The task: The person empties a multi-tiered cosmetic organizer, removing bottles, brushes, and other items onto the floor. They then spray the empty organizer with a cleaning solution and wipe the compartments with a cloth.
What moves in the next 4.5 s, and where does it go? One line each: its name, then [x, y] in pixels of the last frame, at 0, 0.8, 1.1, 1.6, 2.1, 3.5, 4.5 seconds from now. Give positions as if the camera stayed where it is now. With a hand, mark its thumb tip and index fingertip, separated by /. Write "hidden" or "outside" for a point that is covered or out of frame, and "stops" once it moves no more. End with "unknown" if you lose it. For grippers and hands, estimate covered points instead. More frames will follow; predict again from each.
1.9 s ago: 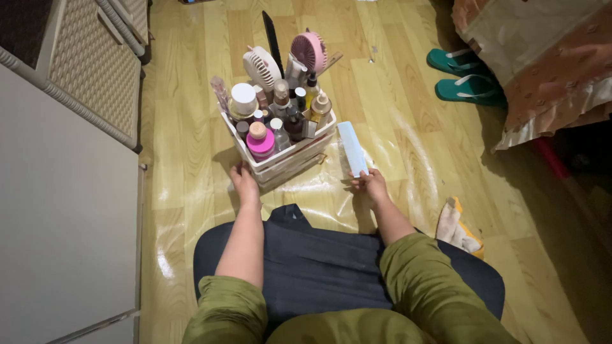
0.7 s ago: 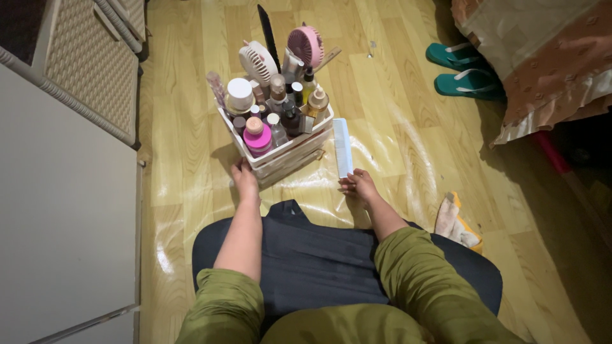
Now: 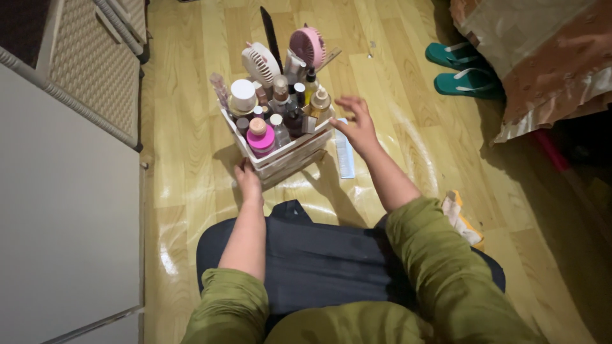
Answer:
amber bottle with cream cap: [320, 102] [368, 82] [379, 108] [369, 116] stops
dark brown dropper bottle: [295, 116] [295, 116] [295, 116] [295, 116] [294, 111] [388, 122] [388, 122]
clear glass bottle with silver cap: [279, 130] [279, 130] [279, 130] [279, 130] [279, 130] [279, 130] [292, 109]
peach makeup sponge: [257, 126] [257, 126] [257, 126] [257, 126] [257, 126] [257, 126] [248, 151]
right hand: [332, 123]/[337, 104] [368, 85]/[381, 73] [377, 111]/[390, 103] [366, 120]/[391, 103] [291, 119]/[301, 104] [387, 103]/[405, 92] [299, 103]/[301, 89]

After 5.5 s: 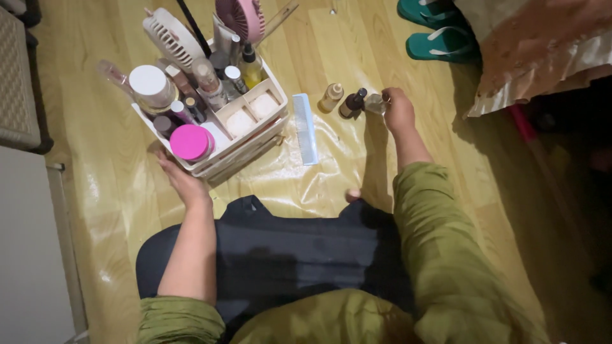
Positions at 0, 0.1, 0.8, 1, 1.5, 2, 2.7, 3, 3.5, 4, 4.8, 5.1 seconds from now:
peach makeup sponge: [353, 195] [353, 195] hidden hidden hidden [353, 132] [327, 114] [324, 114] [338, 119] stops
jar with bright pink lid: [191, 143] [191, 143] [191, 143] [191, 143] [191, 143] [191, 143] [191, 143] [191, 143] [191, 143] [198, 135] [391, 111] [404, 129]
left hand: [161, 162]/[162, 148] [161, 163]/[161, 147] [162, 159]/[166, 146] [162, 158]/[169, 145] [166, 157]/[172, 147] [164, 157]/[174, 144] [167, 157]/[176, 150] [168, 158]/[179, 149] [175, 154]/[182, 152] [182, 155]/[186, 149] [174, 158]/[180, 153] [171, 159]/[178, 147]
right hand: [389, 103]/[384, 94] [387, 104]/[384, 92] [377, 202]/[375, 203] [384, 212]/[388, 215] [382, 226]/[387, 227] [355, 141]/[355, 123] [322, 116]/[325, 110] [323, 121]/[324, 109] [203, 170]/[204, 127] [200, 158]/[199, 113] [378, 120]/[405, 101] [393, 133]/[417, 119]

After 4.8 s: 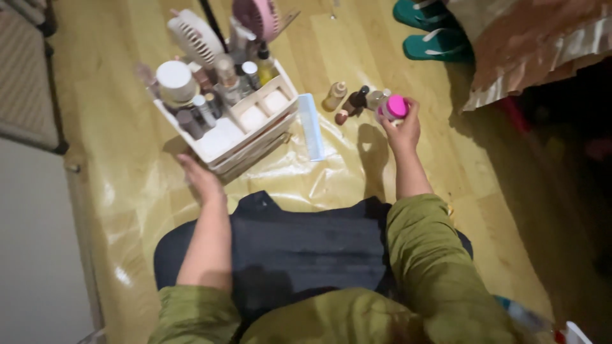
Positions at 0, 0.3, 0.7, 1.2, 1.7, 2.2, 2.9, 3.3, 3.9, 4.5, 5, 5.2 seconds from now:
jar with bright pink lid: [393, 108] [405, 126] stops
slim black tube with silver cap: [251, 74] [251, 74] [251, 74] [251, 74] [300, 52] [349, 142] [319, 145] stops
white spray bottle with clear cap: [227, 77] [227, 77] [227, 77] [227, 77] [227, 77] [227, 77] [227, 77] [219, 82] [353, 111] [334, 150] [306, 171] [306, 171]
right hand: [380, 117]/[406, 98] [395, 130]/[417, 116] [394, 124]/[432, 110] [265, 102]/[273, 81] [313, 45]/[321, 41] [344, 145]/[350, 135] [252, 107]/[259, 90] [214, 86]/[231, 63] [368, 92]/[376, 90] [334, 149]/[346, 133] [269, 105]/[273, 84] [228, 86]/[244, 61]

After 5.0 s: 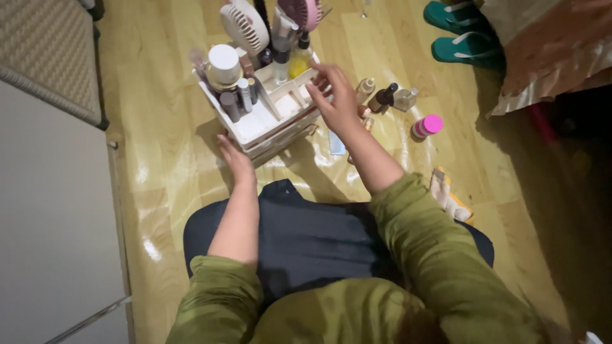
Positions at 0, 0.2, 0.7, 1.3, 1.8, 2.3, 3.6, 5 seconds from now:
clear bottle with black cap: [281, 63] [279, 58] [377, 81] [385, 140] stops
yellow oil bottle with black pump: [300, 57] [300, 57] [300, 57] [300, 57] [300, 57] [378, 70] [420, 131] [420, 131]
pink handheld fan: [300, 11] [300, 11] [300, 11] [300, 11] [300, 11] [300, 11] [300, 11] [346, 54]
right hand: [309, 89]/[314, 69] [272, 68]/[289, 45] [383, 77]/[386, 72] [379, 143]/[394, 132] [296, 68]/[316, 49] [372, 76]/[392, 63] [325, 40]/[333, 37] [354, 53]/[363, 60]

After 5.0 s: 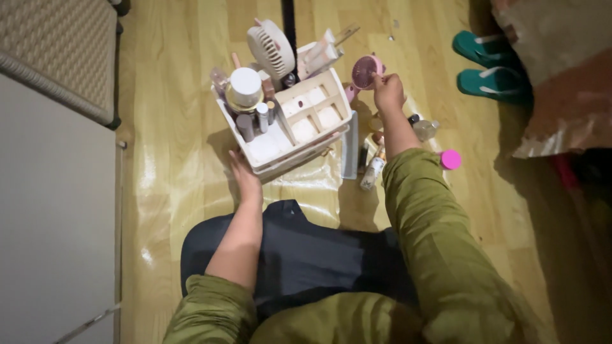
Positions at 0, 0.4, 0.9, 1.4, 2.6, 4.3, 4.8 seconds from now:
pink handheld fan: [366, 74] [358, 97] stops
white tubes with orange caps: [320, 54] [320, 54] [313, 49] [317, 48] [413, 182] [389, 181] [389, 181]
black comb: [289, 27] [289, 27] [289, 27] [289, 27] [289, 27] hidden [354, 149]
left hand: [233, 155]/[242, 145] [229, 155]/[240, 145] [232, 153]/[242, 142] [237, 152]/[245, 142] [236, 154]/[229, 148] [237, 160]/[245, 150] [235, 155]/[236, 151]
right hand: [374, 75]/[382, 83] [367, 78]/[374, 88] [304, 59]/[309, 39] [313, 46]/[309, 37] [406, 170]/[401, 169] unknown

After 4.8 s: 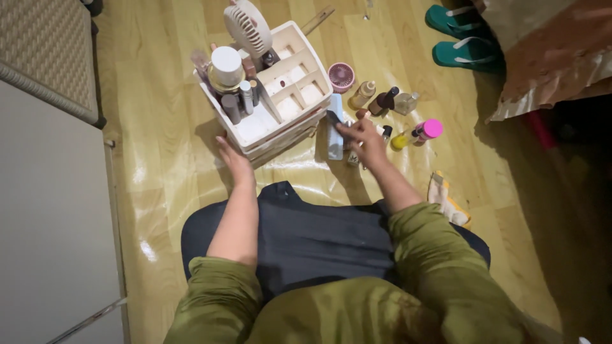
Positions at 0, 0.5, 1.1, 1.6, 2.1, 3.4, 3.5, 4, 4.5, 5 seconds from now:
black comb: [338, 123] [321, 143] stops
dark glossy cosmetic tube: [270, 58] [270, 58] [280, 51] [382, 105] [373, 156] hidden hidden [352, 142] stops
white handheld fan: [248, 28] [248, 28] [248, 28] [248, 28] [248, 28] [256, 30] [265, 29] [483, 94] [440, 146] [425, 160]
left hand: [222, 142]/[223, 140] [223, 140]/[229, 132] [223, 141]/[226, 139] [219, 143]/[221, 140] [215, 143]/[220, 135] [219, 139]/[227, 132] [219, 139]/[227, 131] [219, 140]/[217, 134] [215, 139]/[212, 134] [221, 139]/[227, 132]
right hand: [352, 145]/[340, 128] [341, 116]/[344, 106] [277, 55]/[288, 48] [395, 96]/[395, 96] [373, 141]/[374, 147] [257, 52]/[273, 22] [269, 53]/[286, 22] [468, 110]/[496, 100] [444, 163]/[451, 146] [431, 130]/[441, 118]

